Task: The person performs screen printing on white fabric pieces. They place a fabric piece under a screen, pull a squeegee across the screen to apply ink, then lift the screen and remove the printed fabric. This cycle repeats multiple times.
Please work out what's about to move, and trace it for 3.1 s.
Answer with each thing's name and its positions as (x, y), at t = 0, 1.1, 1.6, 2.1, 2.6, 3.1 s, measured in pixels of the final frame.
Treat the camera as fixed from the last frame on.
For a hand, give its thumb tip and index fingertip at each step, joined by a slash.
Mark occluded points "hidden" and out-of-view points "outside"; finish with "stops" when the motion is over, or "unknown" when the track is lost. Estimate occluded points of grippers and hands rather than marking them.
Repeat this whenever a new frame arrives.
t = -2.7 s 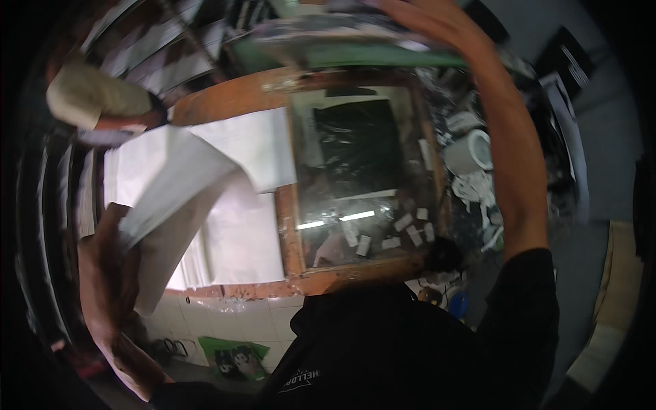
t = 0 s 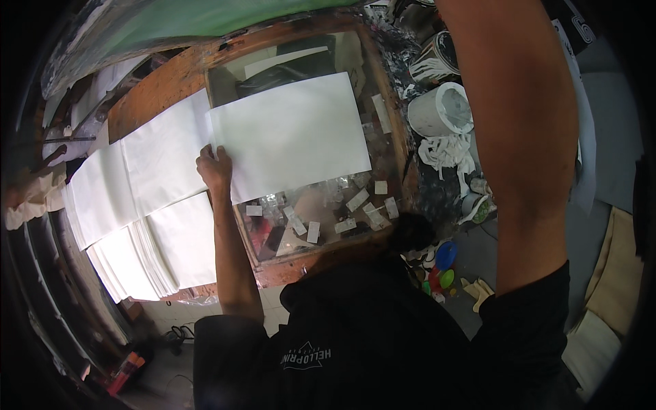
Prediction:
screen printing frame with green mesh: hidden (213, 29) (300, 114) (303, 115) (307, 117) (308, 114)
wooden squeegee: hidden hidden (293, 130) (282, 70) (300, 137) (308, 189)
white fabric piece: (290, 136) (295, 136) (223, 158) stops
left hand: (221, 146)/(209, 146) (267, 86)/(261, 72) (290, 219)/(297, 212) (298, 223)/(298, 218) (292, 225)/(297, 215) (291, 219)/(290, 212)

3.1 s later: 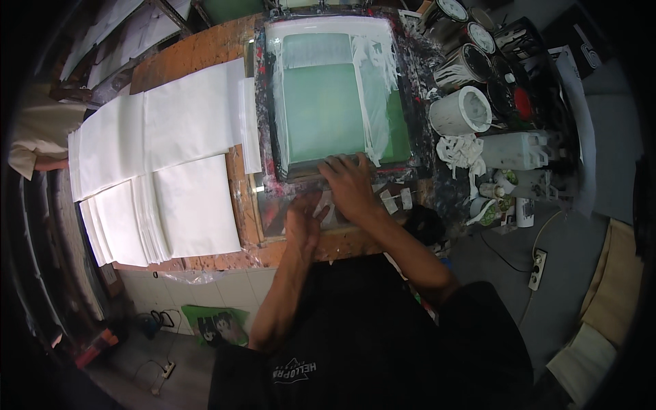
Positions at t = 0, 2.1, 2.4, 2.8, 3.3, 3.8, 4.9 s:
screen printing frame with green mesh: (338, 97) hidden outside outside outside (342, 46) (334, 98)
wooden squeegee: (330, 166) hidden hidden hidden hidden (307, 24) (320, 91)
white fabric piece: hidden (324, 116) (324, 116) (319, 117) (321, 115) (319, 129) (319, 129)
left hand: (306, 197)/(305, 191) (410, 239)/(421, 227) (409, 209)/(405, 206) (377, 145)/(367, 141) (364, 148)/(354, 131) (322, 152)/(294, 125) (298, 201)/(303, 199)

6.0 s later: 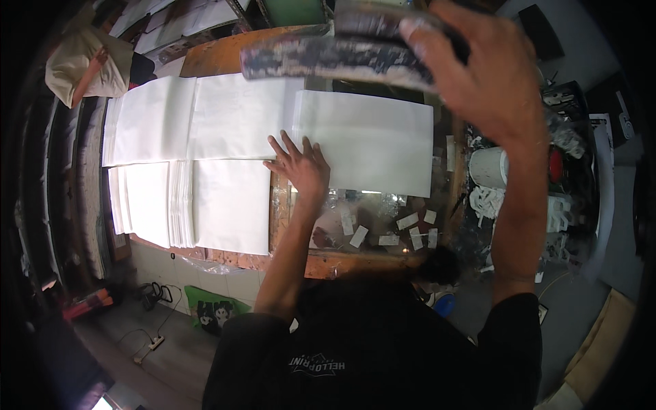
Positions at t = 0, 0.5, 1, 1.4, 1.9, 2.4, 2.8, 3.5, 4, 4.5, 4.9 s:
screen printing frame with green mesh: (359, 56) (406, 21) (438, 18) (444, 29) (468, 22) (439, 21) (431, 79) (389, 127) (390, 126) (392, 127) (414, 130)
wooden squeegee: (395, 23) hidden hidden hidden hidden hidden (423, 42) (386, 89) (380, 147) (374, 191) (398, 173)
white fabric piece: (361, 143) (338, 131) (175, 162) (175, 162) (175, 162) hidden hidden hidden hidden hidden hidden
white fabric piece: hidden hidden (377, 143) (367, 143) (367, 142) (365, 143) (304, 136) (304, 136) (304, 136) (304, 136) (332, 138)
left hand: (314, 145)/(311, 142) (274, 127)/(273, 124) (301, 134)/(291, 125) (418, 179)/(411, 175) (403, 184)/(400, 162) (404, 186)/(400, 162) (405, 184)/(391, 152) (339, 217)/(346, 214) (336, 217)/(344, 213) (336, 215)/(343, 212) (329, 201)/(340, 194)
right hand: (413, 22)/(443, 47) outside outside outside outside outside (402, 43)/(437, 58) (396, 101)/(382, 85) (384, 162)/(372, 142) (377, 212)/(369, 190) (385, 186)/(397, 170)

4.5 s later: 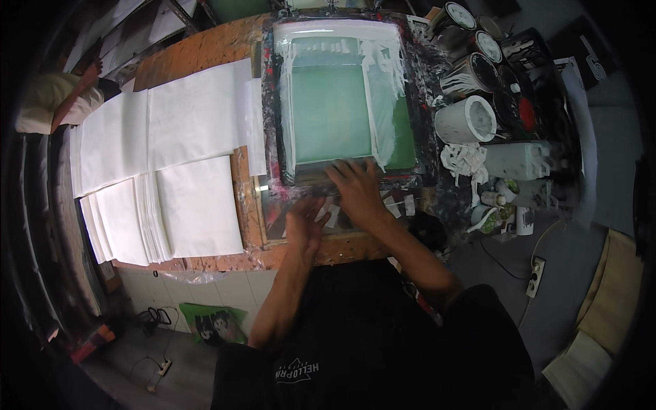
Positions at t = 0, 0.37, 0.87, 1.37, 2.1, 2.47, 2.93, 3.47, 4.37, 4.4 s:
screen printing frame with green mesh: (343, 100) (357, 91) outside outside outside outside hidden hidden outside outside
wooden squeegee: (336, 168) (348, 138) hidden hidden hidden hidden hidden hidden hidden hidden
white fabric piece: (255, 127) (283, 123) (323, 120) (314, 114) (114, 134) (114, 134) (114, 134) hidden hidden hidden
left hand: (302, 200)/(309, 196) (283, 183)/(294, 173) (277, 133)/(275, 128) (278, 128)/(275, 121) (276, 125)/(257, 109) (362, 148)/(355, 143) (363, 156)/(352, 133) (367, 156)/(363, 133) (371, 161)/(370, 139) (370, 161)/(370, 140)
right hand: (343, 189)/(330, 168) (337, 154)/(347, 136) outside unknown

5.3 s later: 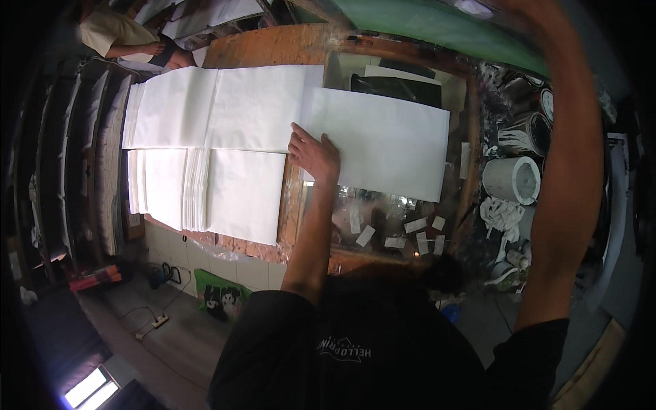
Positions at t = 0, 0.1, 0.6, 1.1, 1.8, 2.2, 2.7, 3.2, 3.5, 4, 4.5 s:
screen printing frame with green mesh: (430, 26) (429, 25) (435, 20) (444, 29) (420, 24) (438, 43) (399, 130) (397, 127) (399, 130) (403, 128) (386, 60)
wooden squeegee: hidden hidden hidden hidden hidden hidden (383, 189) (383, 174) (392, 103) (390, 190) (407, 19)
white fabric piece: (377, 143) (378, 145) (381, 145) (374, 141) (379, 146) (313, 134) (313, 134) (313, 134) (313, 134) (313, 134) (377, 145)
left hand: (325, 138)/(304, 127) (321, 141)/(305, 129) (317, 147)/(316, 128) (308, 132)/(305, 121) (404, 193)/(401, 167) (398, 191)/(387, 164) (342, 212)/(349, 209) (343, 215)/(349, 213) (343, 216)/(348, 214) (341, 218)/(343, 208) (320, 140)/(316, 135)
right hand: outside outside outside outside outside outside/(418, 30) (386, 201)/(377, 184) (384, 186)/(377, 168) (396, 117)/(386, 104) (392, 211)/(390, 191) (406, 19)/(441, 50)

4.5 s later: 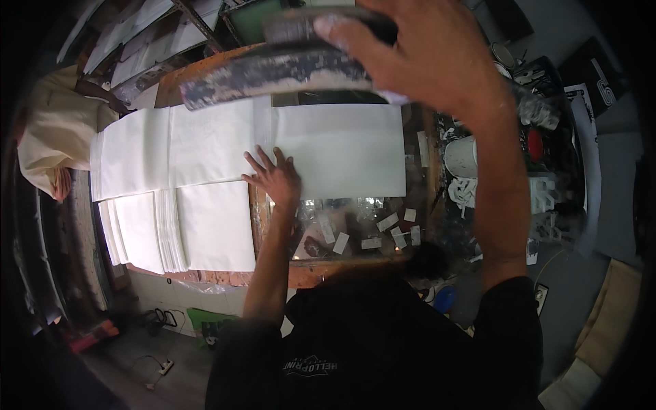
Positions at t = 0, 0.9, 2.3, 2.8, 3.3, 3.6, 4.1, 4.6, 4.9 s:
screen printing frame with green mesh: (328, 70) outside (364, 29) (351, 22) (340, 17) (359, 26) (367, 125) (359, 133) (356, 130)
wooden squeegee: (343, 26) hidden hidden hidden hidden hidden (364, 173) (354, 75) (351, 60)
white fabric piece: (338, 151) (147, 143) (147, 143) hidden hidden hidden hidden hidden hidden
white fabric piece: hidden (362, 149) (336, 152) (337, 151) (338, 152) (338, 149) (308, 151) (277, 154) (277, 154)
left hand: (283, 155)/(278, 152) (307, 253)/(312, 246) (390, 180)/(382, 178) (367, 186)/(357, 165) (371, 194)/(362, 170) (372, 194)/(355, 166) (323, 239)/(321, 214) (325, 226)/(330, 223) (326, 228)/(330, 224)
right hand: (341, 26)/(382, 50) outside outside unknown

